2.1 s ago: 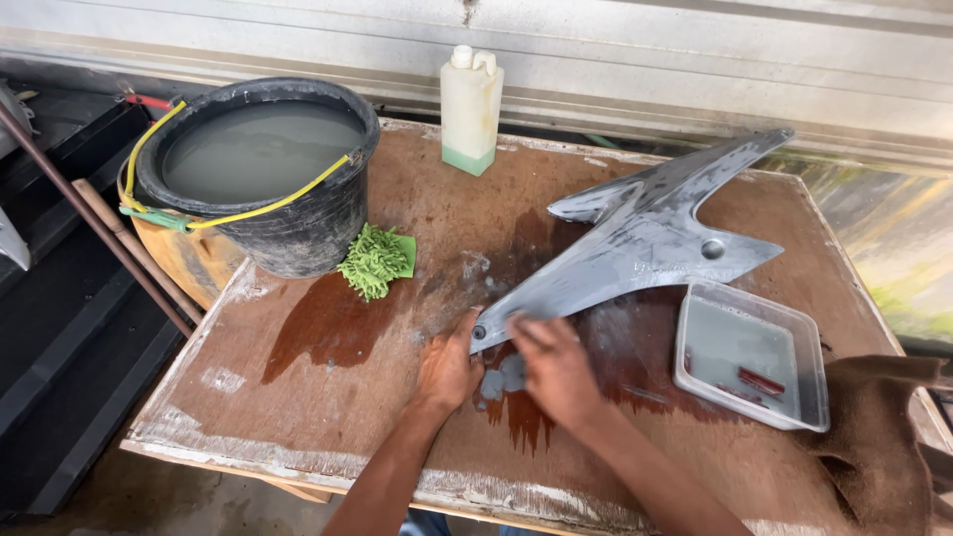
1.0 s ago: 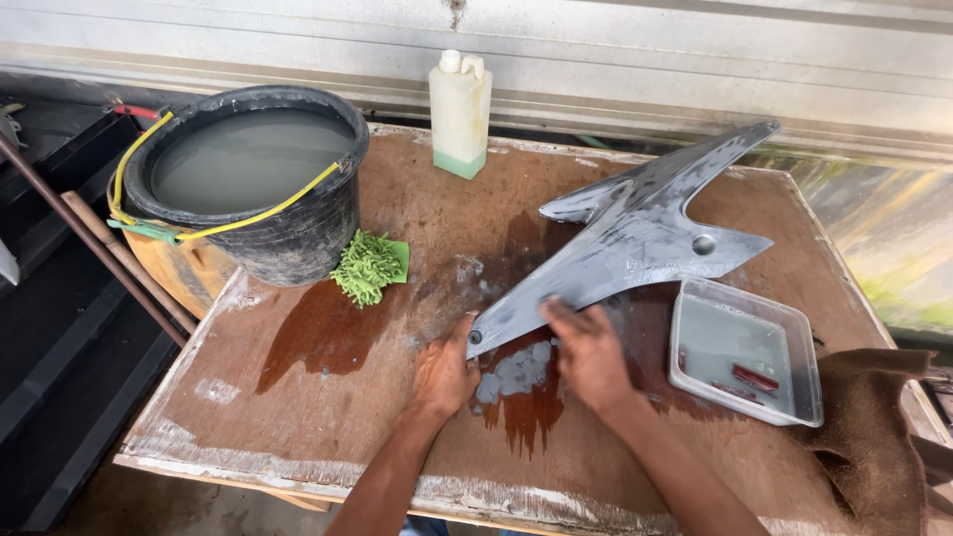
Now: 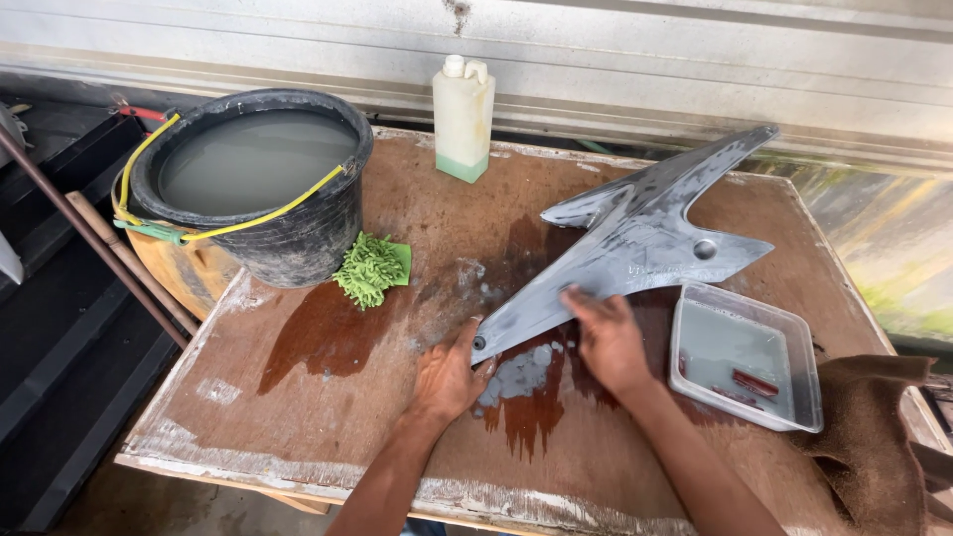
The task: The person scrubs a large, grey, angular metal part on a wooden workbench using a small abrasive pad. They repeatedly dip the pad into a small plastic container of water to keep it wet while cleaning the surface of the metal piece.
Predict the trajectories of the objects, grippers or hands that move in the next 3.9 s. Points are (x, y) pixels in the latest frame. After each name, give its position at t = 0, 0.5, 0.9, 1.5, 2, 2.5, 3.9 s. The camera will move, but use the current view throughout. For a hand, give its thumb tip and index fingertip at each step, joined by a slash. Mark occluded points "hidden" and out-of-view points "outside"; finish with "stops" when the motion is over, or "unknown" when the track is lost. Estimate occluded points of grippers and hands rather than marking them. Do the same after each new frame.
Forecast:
small abrasive pad: (570, 293) hidden hidden hidden hidden (525, 325) (553, 313)
right hand: (582, 315)/(557, 292) (547, 350)/(514, 319) (516, 362)/(477, 344) (520, 356)/(483, 340) (523, 359)/(484, 341) (540, 352)/(512, 334) (572, 347)/(542, 319)

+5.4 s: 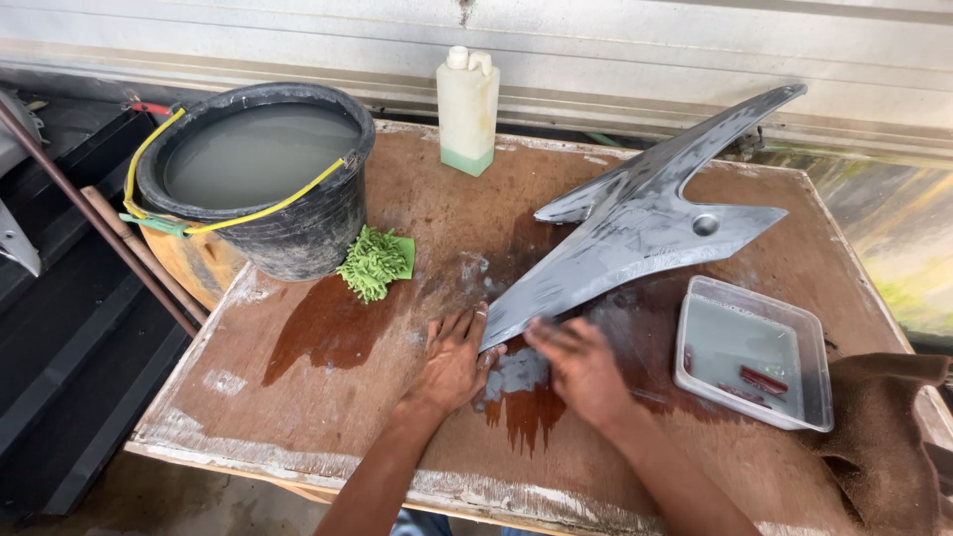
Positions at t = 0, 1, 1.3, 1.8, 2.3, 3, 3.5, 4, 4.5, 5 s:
small abrasive pad: (536, 325) (531, 330) (564, 302) (564, 304) (559, 311) (522, 329) (531, 321) (541, 314) (550, 307) (555, 306)
left hand: (496, 351)/(482, 306) (497, 349)/(484, 305) (492, 338)/(488, 307) (491, 338)/(497, 308) (501, 318)/(499, 311) (503, 307)/(508, 294) stops
right hand: (555, 361)/(524, 341) (543, 362)/(516, 341) (577, 328)/(550, 306) (580, 337)/(548, 317) (582, 335)/(549, 319) (544, 345)/(519, 338) (555, 338)/(523, 332) (568, 334)/(533, 322) (572, 329)/(539, 314) (579, 329)/(550, 312)

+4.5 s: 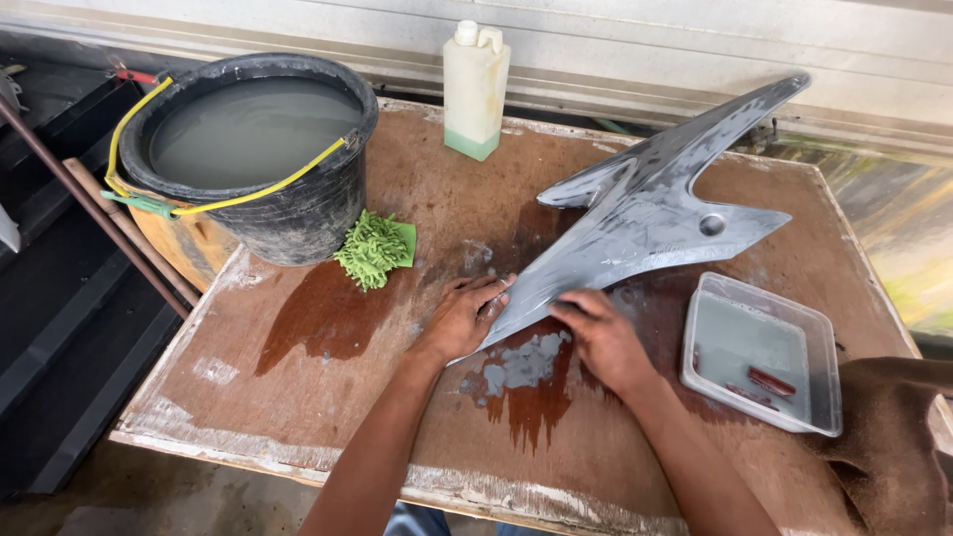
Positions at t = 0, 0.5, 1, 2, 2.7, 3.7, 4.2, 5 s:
right hand: (580, 327)/(547, 310) (588, 327)/(558, 309) (590, 323)/(562, 301) (590, 327)/(558, 310) (557, 345)/(525, 327) (561, 342)/(531, 320) (552, 348)/(516, 330) (541, 347)/(509, 328)

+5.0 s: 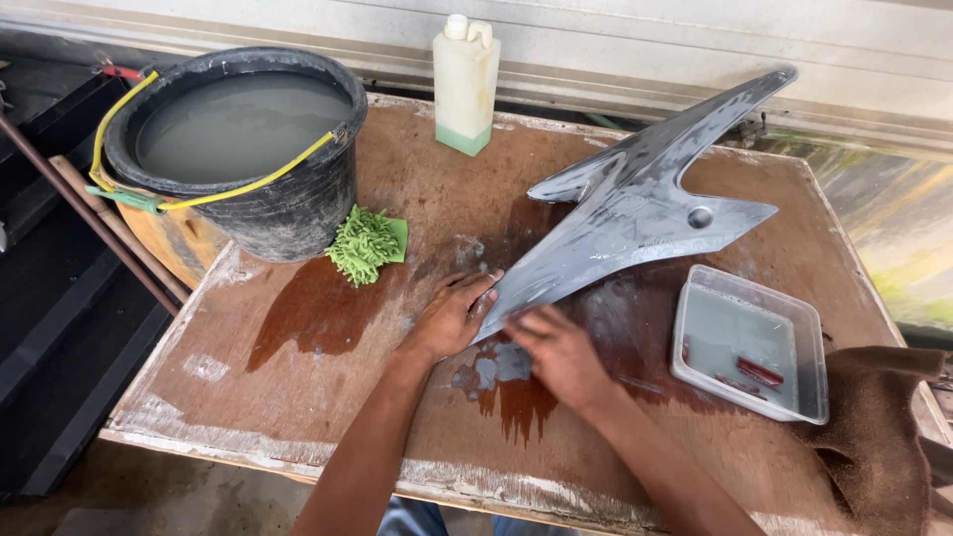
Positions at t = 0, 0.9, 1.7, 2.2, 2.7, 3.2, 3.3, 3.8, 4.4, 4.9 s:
right hand: (533, 342)/(501, 323) (564, 326)/(535, 312) (566, 331)/(536, 305) (566, 327)/(530, 310) (553, 334)/(522, 319) (558, 323)/(526, 319) (587, 303)/(559, 296) (585, 310)/(560, 297) (575, 310)/(549, 298) (582, 309)/(559, 302)

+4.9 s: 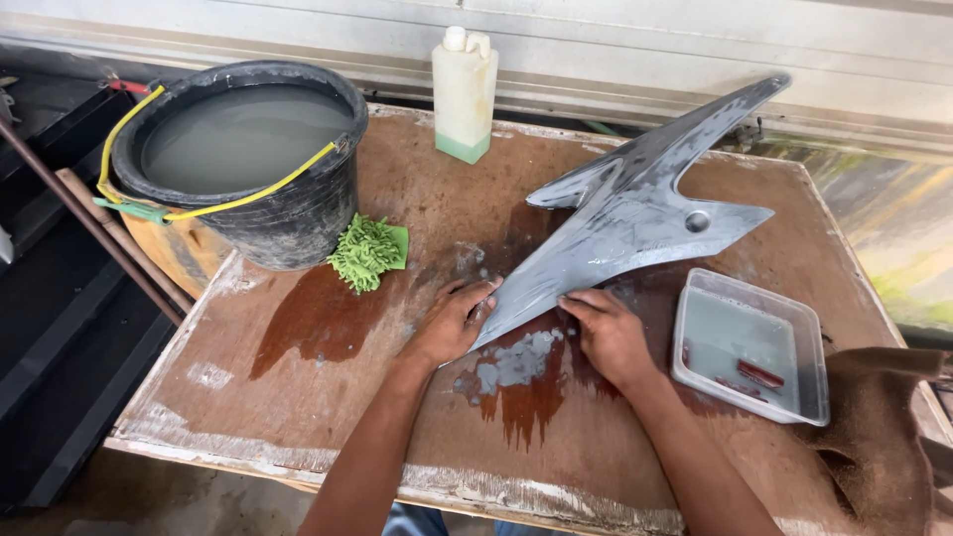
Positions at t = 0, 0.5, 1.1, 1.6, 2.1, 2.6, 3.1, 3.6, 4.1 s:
small abrasive pad: (566, 298) (564, 297) (587, 289) (606, 283) hidden hidden hidden (688, 317) (694, 305)
right hand: (580, 312)/(558, 305) (580, 312)/(556, 304) (542, 346)/(513, 334) (609, 320)/(592, 296) (689, 335)/(688, 322) (703, 322)/(686, 303) (694, 341)/(675, 332) (694, 334)/(681, 315) (685, 320)/(703, 302)

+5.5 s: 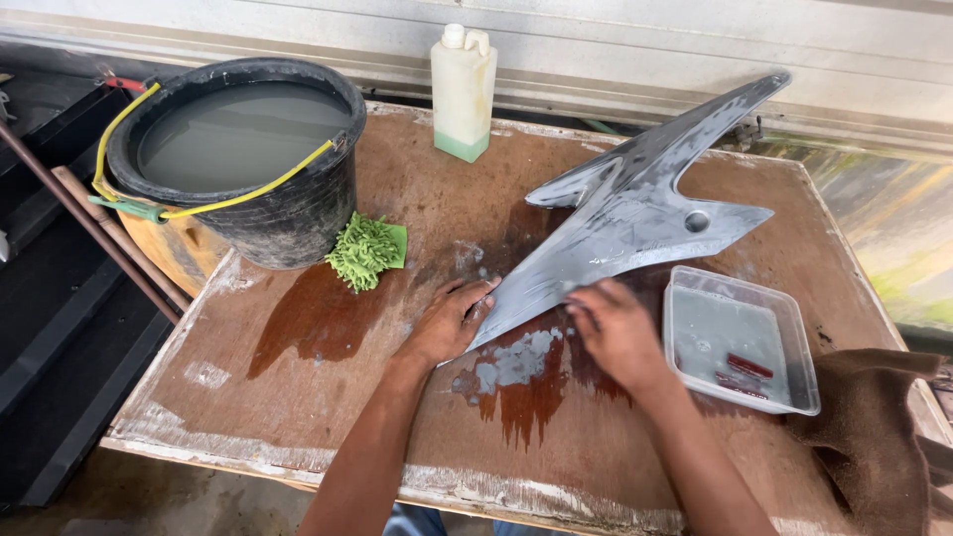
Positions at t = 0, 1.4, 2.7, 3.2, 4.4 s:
small abrasive pad: (573, 296) (547, 299) hidden hidden hidden
right hand: (571, 308)/(567, 298) (552, 315)/(541, 302) (512, 340)/(495, 339) (535, 343)/(508, 330) (547, 341)/(520, 330)

